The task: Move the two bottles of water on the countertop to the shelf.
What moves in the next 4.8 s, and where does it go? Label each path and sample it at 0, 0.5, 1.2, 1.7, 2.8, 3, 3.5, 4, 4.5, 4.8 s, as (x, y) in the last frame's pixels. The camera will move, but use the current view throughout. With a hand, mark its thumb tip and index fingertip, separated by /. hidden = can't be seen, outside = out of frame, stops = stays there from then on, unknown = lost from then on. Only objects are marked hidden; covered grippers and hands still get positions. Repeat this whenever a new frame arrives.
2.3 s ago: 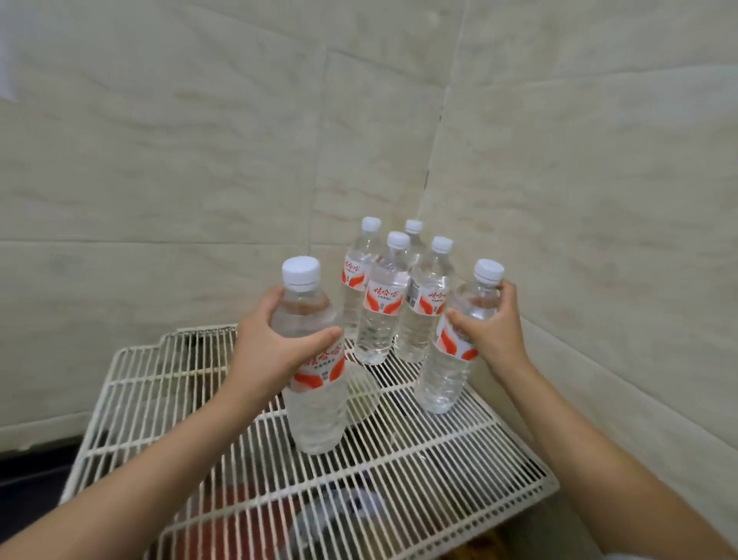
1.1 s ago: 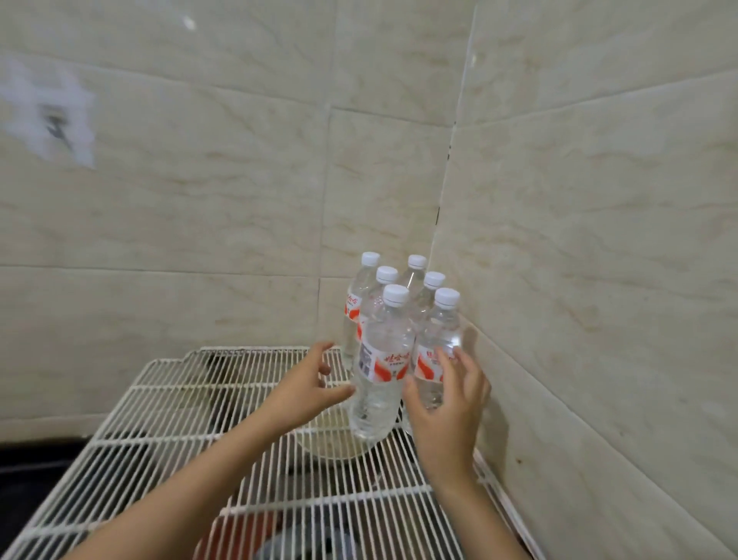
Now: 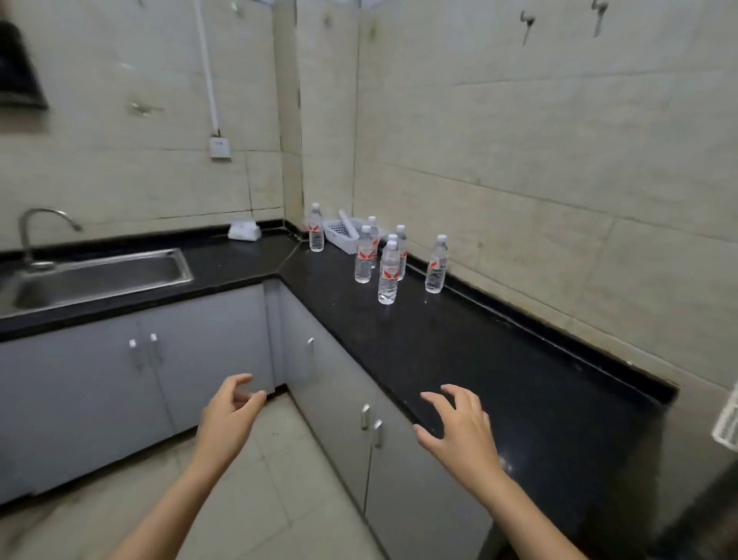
clear water bottle with red label: (316, 229) (316, 229) (316, 229) (316, 229) (316, 229) (316, 229) (315, 227) (319, 244) (316, 284) (316, 313)
clear water bottle with red label: (364, 255) (364, 255) (364, 255) (364, 255) (359, 254) (357, 252) (352, 252) (341, 265) (312, 317) (290, 354)
left hand: (264, 391)/(256, 375) (140, 394)/(138, 387) (146, 307)/(145, 302) (210, 263)/(210, 260) (299, 240)/(299, 238) (308, 230)/(301, 224) (321, 223)/(319, 214) (322, 243)/(328, 231) (313, 282)/(332, 274) (309, 312)/(331, 304)
right hand: (414, 421)/(421, 387) (266, 380)/(282, 363) (233, 300)/(241, 292) (271, 269)/(280, 265) (351, 243)/(368, 240) (349, 241)/(366, 237) (344, 244)/(358, 240) (336, 255)/(353, 251) (316, 299)/(328, 301) (301, 331)/(307, 342)

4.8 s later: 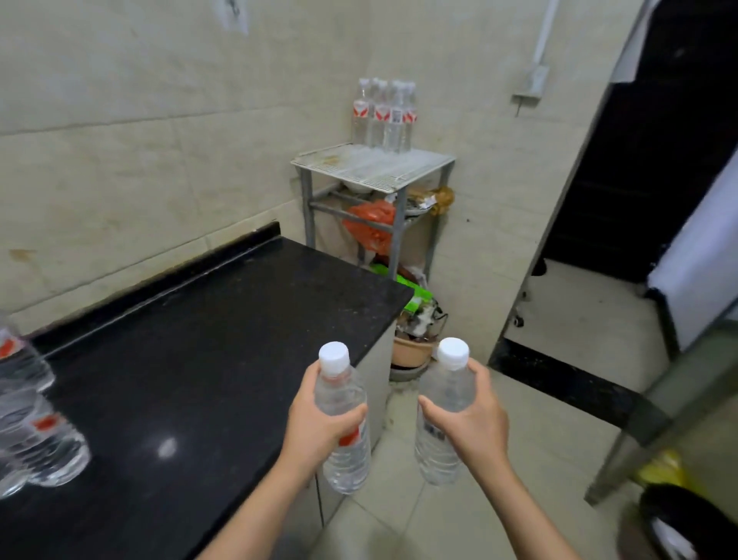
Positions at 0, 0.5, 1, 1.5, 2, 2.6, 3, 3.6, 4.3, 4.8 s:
clear water bottle with red label: (343, 420) (414, 265) (468, 228) (492, 142) (444, 97) (415, 106) (427, 107) (436, 108) hidden hidden
clear water bottle with red label: (444, 412) (484, 272) (535, 242) (537, 176) (477, 114) (424, 119) (432, 111) (446, 105) hidden hidden
left hand: (365, 414)/(346, 374) (434, 256)/(414, 237) (486, 220)/(470, 205) (497, 143)/(480, 127) (439, 98)/(426, 82) (414, 105)/(399, 93) (427, 106)/(412, 94) (425, 129)/(402, 119) (447, 209)/(427, 216) (508, 403)/(513, 434)
right hand: (418, 400)/(451, 360) (464, 258)/(494, 236) (521, 229)/(547, 211) (523, 174)/(541, 154) (467, 110)/(480, 92) (415, 103)/(424, 98) (440, 92)/(427, 99) (450, 107)/(437, 107) (427, 182)/(407, 186) (440, 280)/(404, 291)

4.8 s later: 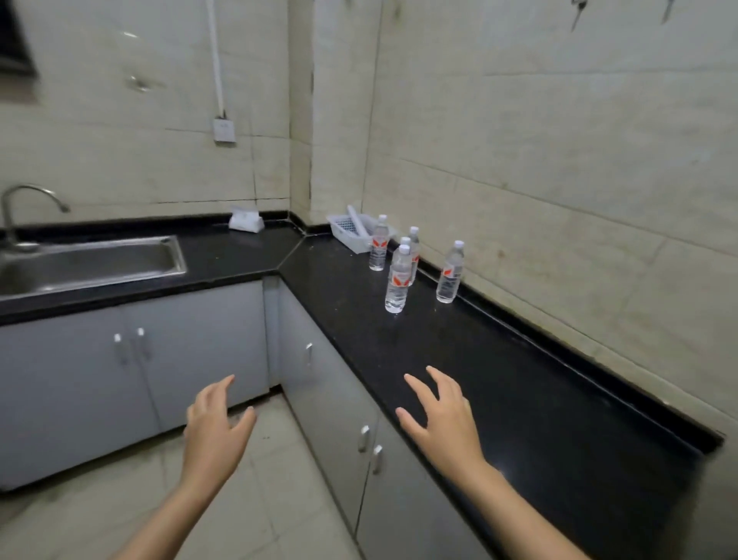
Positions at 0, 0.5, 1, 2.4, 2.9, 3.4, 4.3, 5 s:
clear water bottle with red label: (379, 244) (379, 244) (379, 244) (379, 244) (378, 242) (368, 243) (332, 263) (334, 359)
clear water bottle with red label: (412, 254) (412, 254) (412, 254) (412, 254) (408, 255) (388, 262) (334, 316) (274, 483)
left hand: (248, 411)/(230, 380) (244, 372)/(229, 349) (261, 285)/(248, 272) (342, 246)/(343, 237) (379, 238)/(383, 229) (365, 237)/(377, 231) (329, 254)/(344, 252) (332, 346)/(354, 340)
right hand: (400, 409)/(404, 385) (347, 362)/(355, 339) (328, 289)/(337, 276) (370, 242)/(386, 237) (402, 240)/(419, 241) (376, 250)/(394, 249) (334, 293)/(343, 303) (280, 433)/(282, 469)

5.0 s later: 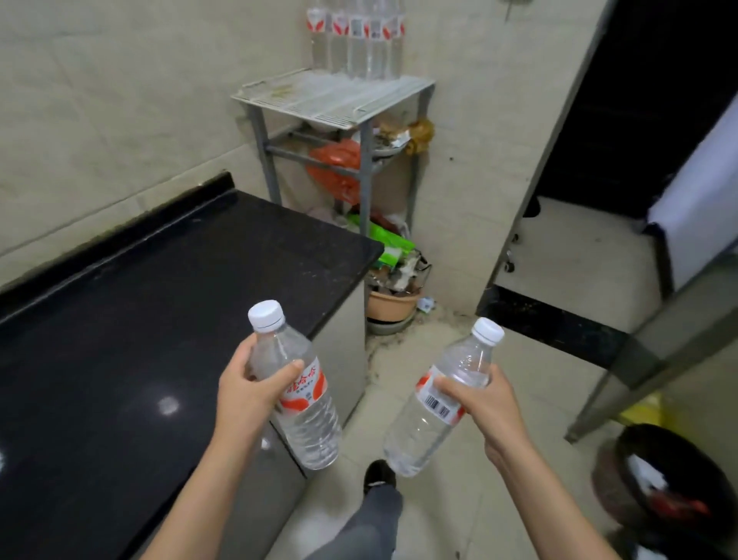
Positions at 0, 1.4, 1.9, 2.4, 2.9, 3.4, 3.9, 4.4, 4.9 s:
clear water bottle with red label: (295, 387) (456, 78) (328, 17) (279, 34) (288, 36) stops
clear water bottle with red label: (441, 398) (497, 112) (393, 26) (304, 44) (308, 26) stops
left hand: (302, 367)/(284, 336) (481, 41)/(439, 44) outside (287, 9)/outside (299, 12)/outside (305, 45)/(275, 35) (350, 84)/(335, 75) (424, 166)/(404, 166) (627, 310)/(620, 330)
right hand: (429, 384)/(449, 367) (511, 86)/(508, 84) (395, 6)/outside (292, 17)/(304, 13) (313, 8)/outside (342, 53)/(337, 36) (388, 87)/(373, 75) (414, 138)/(389, 125) (484, 209)/(458, 201)

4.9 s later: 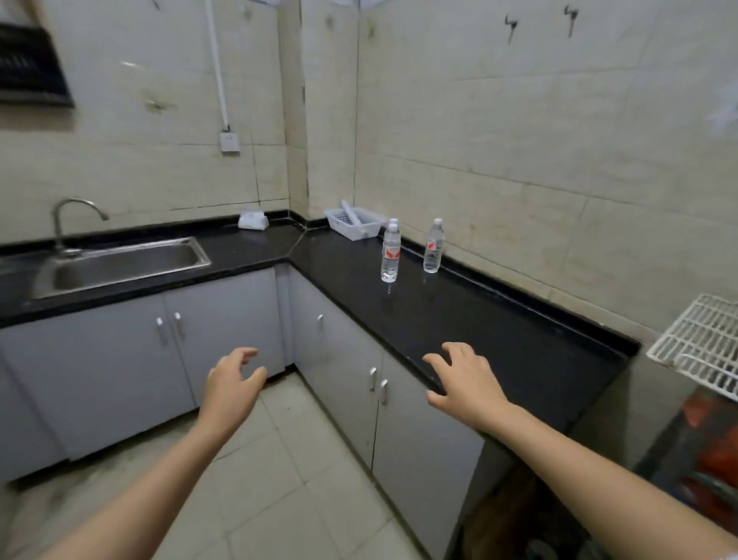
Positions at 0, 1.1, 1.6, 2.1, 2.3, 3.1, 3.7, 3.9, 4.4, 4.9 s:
clear water bottle with red label: hidden (387, 242) (387, 242) (387, 242) (387, 242) (391, 245) (377, 258) (390, 272) (432, 314) (577, 282)
clear water bottle with red label: (391, 254) (391, 254) (391, 254) (389, 255) (389, 256) (407, 293) (402, 299) (413, 311) (423, 379) (620, 386)
left hand: (260, 368)/(256, 352) (297, 279)/(293, 271) (307, 247)/(305, 242) (345, 252)/(344, 248) (351, 257)/(351, 255) (394, 246)/(397, 238) (376, 255)/(390, 258) (391, 272)/(404, 269) (422, 309)/(454, 315) (574, 278)/(606, 273)
right hand: (424, 385)/(426, 349) (386, 279)/(391, 263) (375, 250)/(385, 240) (380, 245)/(398, 237) (379, 247)/(393, 236) (399, 278)/(409, 278) (402, 275)/(412, 281) (410, 285)/(420, 291) (421, 335)/(450, 350) (593, 342)/(656, 338)

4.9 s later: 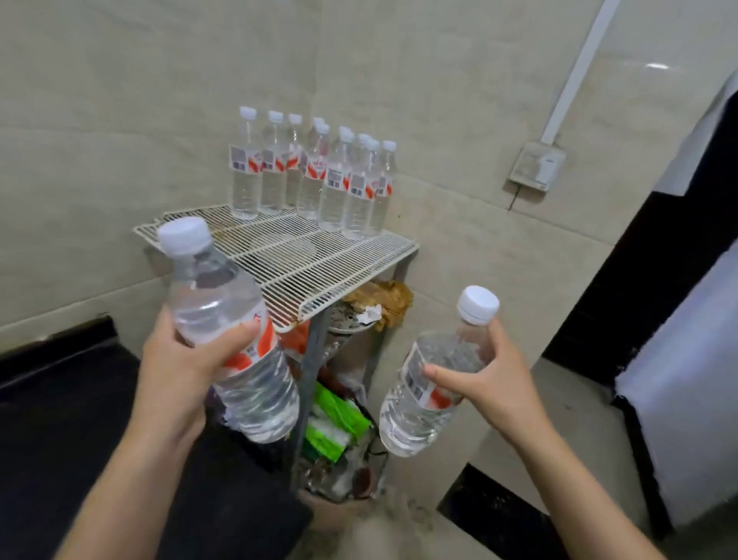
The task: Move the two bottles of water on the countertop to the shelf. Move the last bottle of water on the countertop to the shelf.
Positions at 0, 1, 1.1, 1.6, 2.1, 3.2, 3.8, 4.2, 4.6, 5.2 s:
clear water bottle with red label: (231, 335) (227, 183) (246, 169) (260, 172) (270, 173) hidden hidden hidden hidden hidden
clear water bottle with red label: (435, 375) (298, 170) (292, 170) (294, 171) (294, 171) hidden hidden hidden hidden hidden
left hand: (264, 337)/(236, 291) (265, 182)/(210, 162) (279, 170)/(232, 148) (284, 164)/(255, 153) (291, 171)/(260, 154) unknown
right hand: (415, 375)/(448, 320) (285, 154)/(299, 129) (279, 156)/(292, 129) (310, 174)/(317, 142) (308, 208)/(300, 192) outside unknown

